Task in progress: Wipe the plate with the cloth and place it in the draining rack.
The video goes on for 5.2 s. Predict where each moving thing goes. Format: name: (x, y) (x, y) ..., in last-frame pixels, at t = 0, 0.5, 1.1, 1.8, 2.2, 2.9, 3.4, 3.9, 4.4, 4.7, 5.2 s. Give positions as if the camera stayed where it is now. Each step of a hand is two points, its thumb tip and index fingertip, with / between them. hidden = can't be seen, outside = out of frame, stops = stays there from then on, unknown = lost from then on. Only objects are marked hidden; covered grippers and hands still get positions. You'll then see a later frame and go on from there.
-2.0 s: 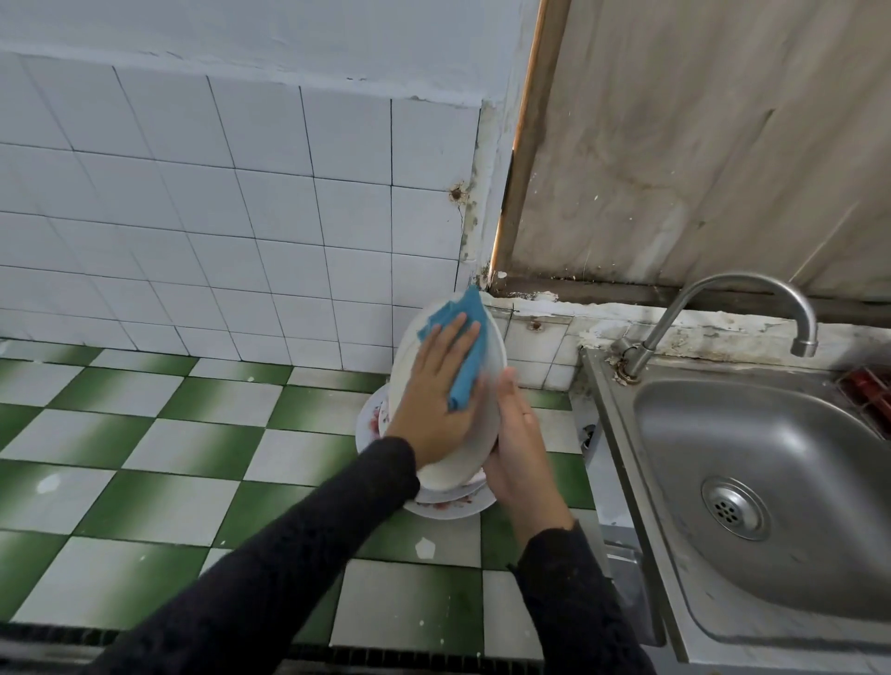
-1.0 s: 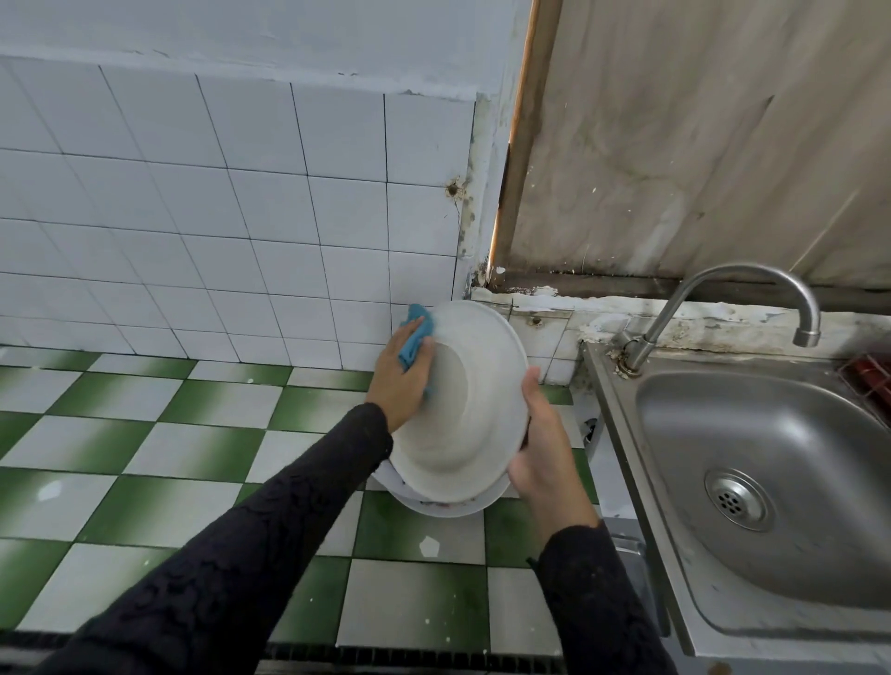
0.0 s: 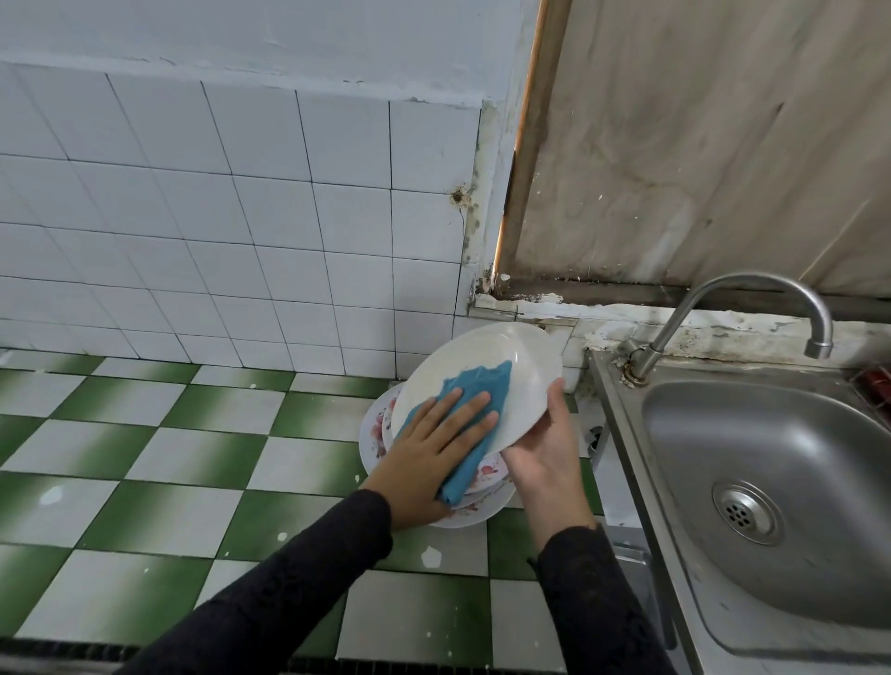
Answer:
blue cloth: (471, 415) (417, 371) (336, 386) (430, 366) (475, 453) (425, 430) (600, 441) outside outside outside outside
white plate with orange flowers: (477, 390) (479, 377) (460, 399) (455, 420) (486, 413) (478, 466) (737, 504) outside outside outside outside
left hand: (477, 473)/(491, 409) (426, 380)/(425, 349) (343, 378)/(349, 378) (461, 409)/(446, 359) (502, 489)/(499, 444) (441, 434)/(448, 434) (626, 425)/(637, 431) outside outside outside outside
right hand: (553, 378)/(512, 370) (541, 386)/(531, 389) (552, 403)/(525, 387) (536, 409)/(507, 397) (551, 412)/(524, 401) (519, 461)/(513, 441) (827, 524)/(824, 487) outside unknown

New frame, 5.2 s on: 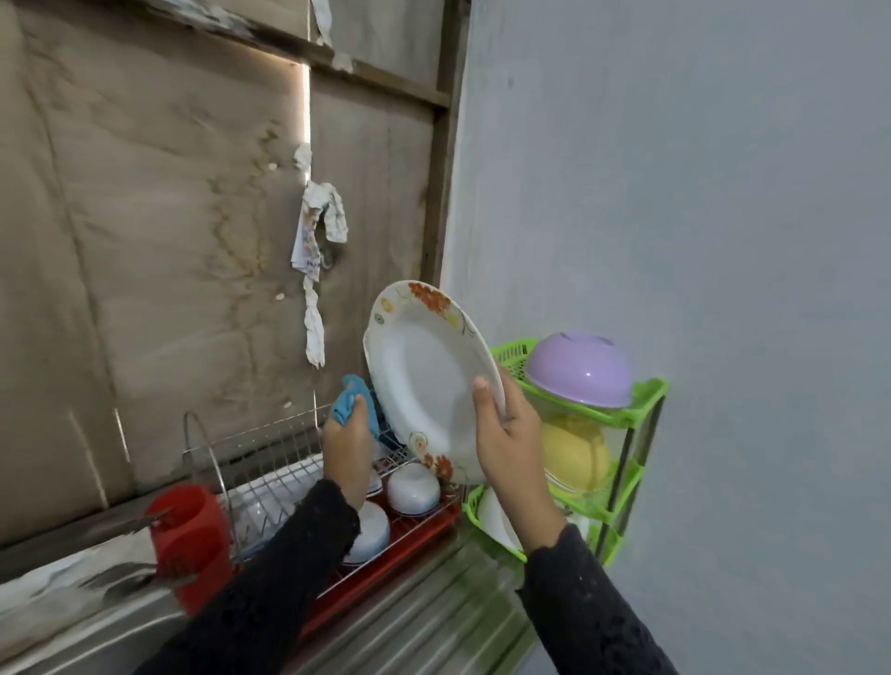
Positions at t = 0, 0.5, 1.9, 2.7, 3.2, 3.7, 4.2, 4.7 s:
blue cloth: (355, 402) (306, 396) (268, 588) hidden hidden hidden hidden hidden
white plate with orange flowers: (432, 383) (387, 367) (402, 394) hidden hidden hidden hidden hidden
left hand: (363, 392)/(373, 396) (312, 390)/(315, 389) (248, 563)/(257, 549) unknown
right hand: (481, 379)/(473, 352) (410, 349)/(402, 331) (321, 533)/(317, 488) outside unknown

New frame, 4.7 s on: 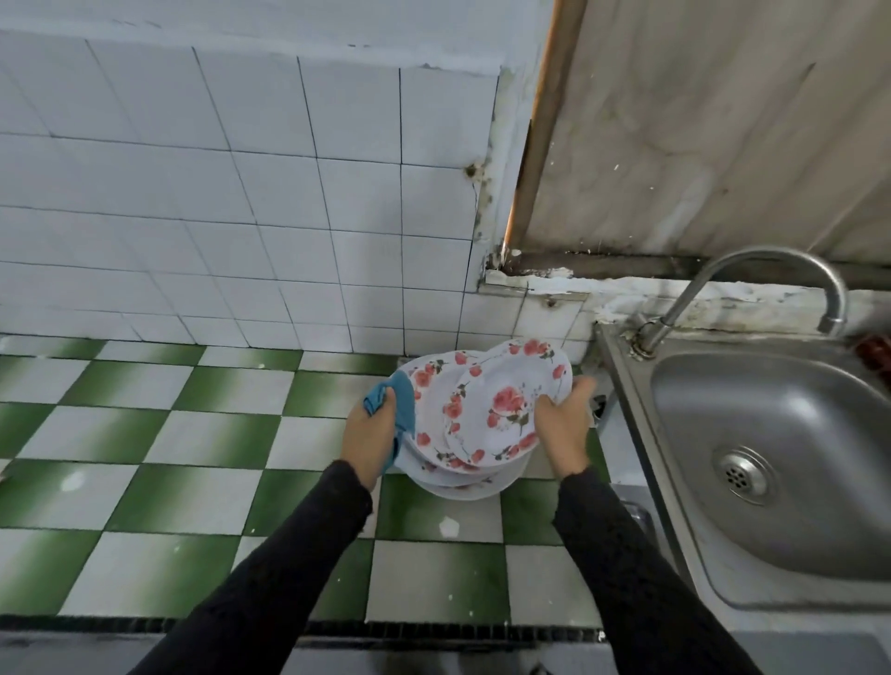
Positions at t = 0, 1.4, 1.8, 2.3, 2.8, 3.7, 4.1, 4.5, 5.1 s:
blue cloth: (395, 404) (487, 326) (541, 370) (511, 381) (468, 293) (492, 301) (491, 376) (509, 403) (410, 395)
white plate with red roses: (508, 402) (494, 369) (510, 346) (525, 349) (465, 363) (475, 366) (519, 363) (508, 352) (494, 350)
left hand: (395, 386)/(408, 392) (514, 364)/(508, 320) (577, 397)/(571, 355) (537, 410)/(525, 370) (507, 311)/(474, 264) (525, 334)/(507, 279) (517, 404)/(507, 363) (509, 414)/(517, 368) (431, 363)/(435, 358)
right hand: (545, 401)/(557, 388) (588, 353)/(531, 344) (602, 337)/(543, 334) (606, 325)/(555, 321) (555, 330)/(508, 330) (579, 333)/(519, 330) (604, 341)/(551, 330) (582, 322)/(547, 327) (591, 349)/(559, 334)

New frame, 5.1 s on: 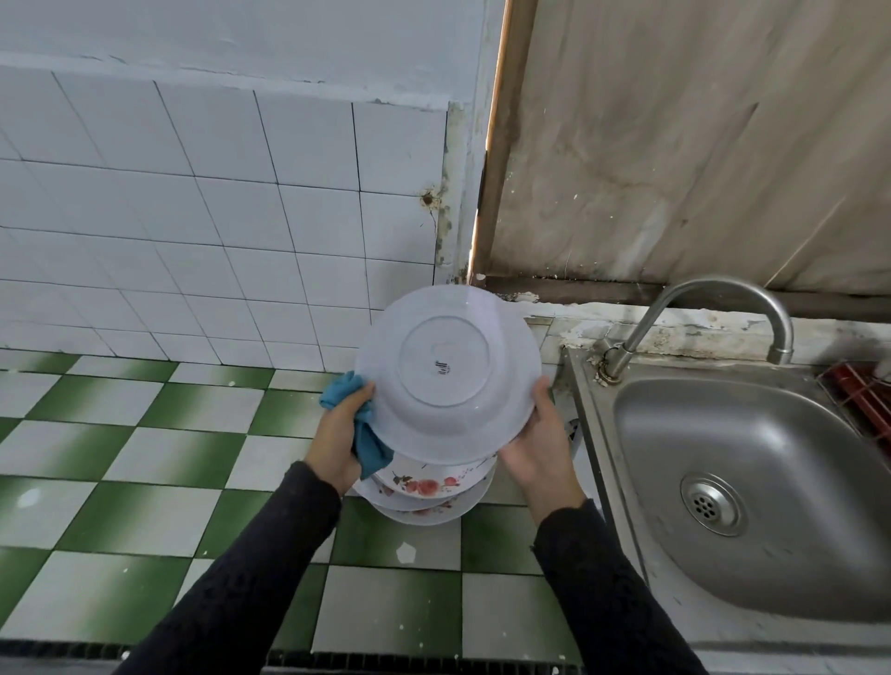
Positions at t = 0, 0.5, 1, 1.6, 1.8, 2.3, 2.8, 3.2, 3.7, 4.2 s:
blue cloth: (356, 418) (439, 354) (425, 336) (397, 384) (445, 377) (436, 362) (404, 414) (450, 389) (427, 429) (368, 412)
white plate with red roses: (447, 373) (458, 389) (442, 401) (461, 365) (449, 384) (424, 413) (461, 387) (434, 439) (479, 396) (458, 428)
left hand: (379, 386)/(385, 381) (460, 367)/(442, 320) (446, 340)/(430, 310) (418, 380)/(417, 364) (473, 398)/(460, 344) (448, 382)/(445, 335) (431, 419)/(400, 375) (466, 413)/(471, 372) (442, 459)/(428, 393) (400, 414)/(390, 391)
right hand: (536, 375)/(507, 359) (479, 363)/(453, 362) (489, 355)/(457, 359) (533, 345)/(504, 339) (506, 349)/(468, 349) (476, 367)/(441, 371) (535, 360)/(501, 356) (489, 379)/(454, 385) (545, 376)/(527, 373) (527, 419)/(530, 414)

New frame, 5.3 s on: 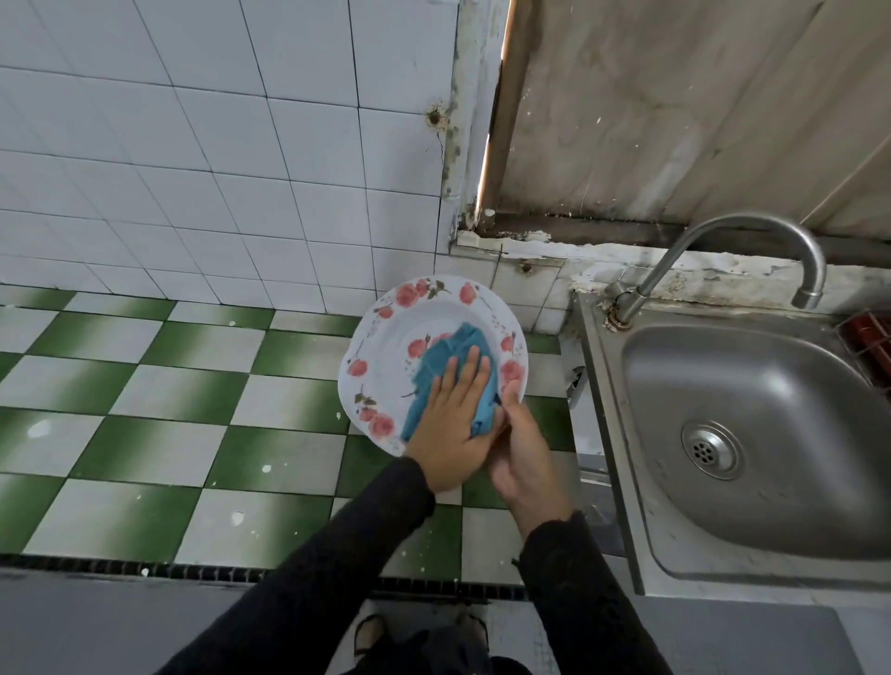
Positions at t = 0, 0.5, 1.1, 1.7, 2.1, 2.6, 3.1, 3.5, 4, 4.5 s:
blue cloth: (454, 374) (429, 387) (373, 397) (445, 387) (689, 424) outside outside outside outside outside
white plate with red roses: (434, 366) (461, 371) (448, 368) (530, 361) (861, 440) outside outside outside outside outside
left hand: (503, 412)/(486, 356) (459, 423)/(448, 377) (383, 384)/(395, 395) (453, 376)/(461, 397) (703, 408)/(721, 434) outside outside outside outside outside
right hand: (507, 381)/(479, 372) (519, 382)/(499, 371) (477, 394)/(471, 373) (578, 396)/(569, 367) outside outside outside outside outside outside

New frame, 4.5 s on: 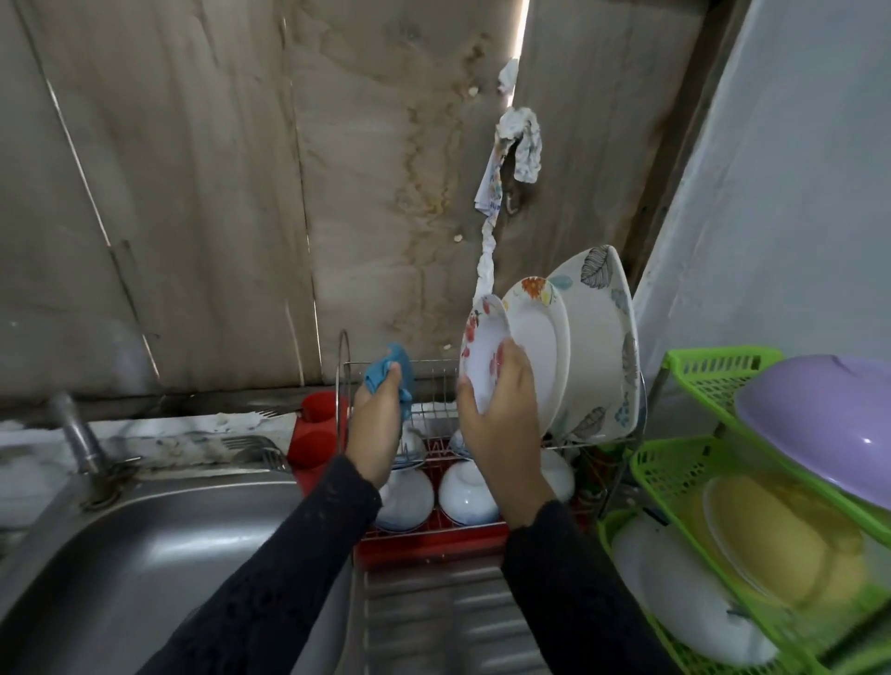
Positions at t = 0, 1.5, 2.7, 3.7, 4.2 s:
blue cloth: (390, 376) outside outside outside outside
left hand: (395, 362)/(401, 366) outside outside outside outside
right hand: (466, 373)/(505, 343) outside outside outside outside

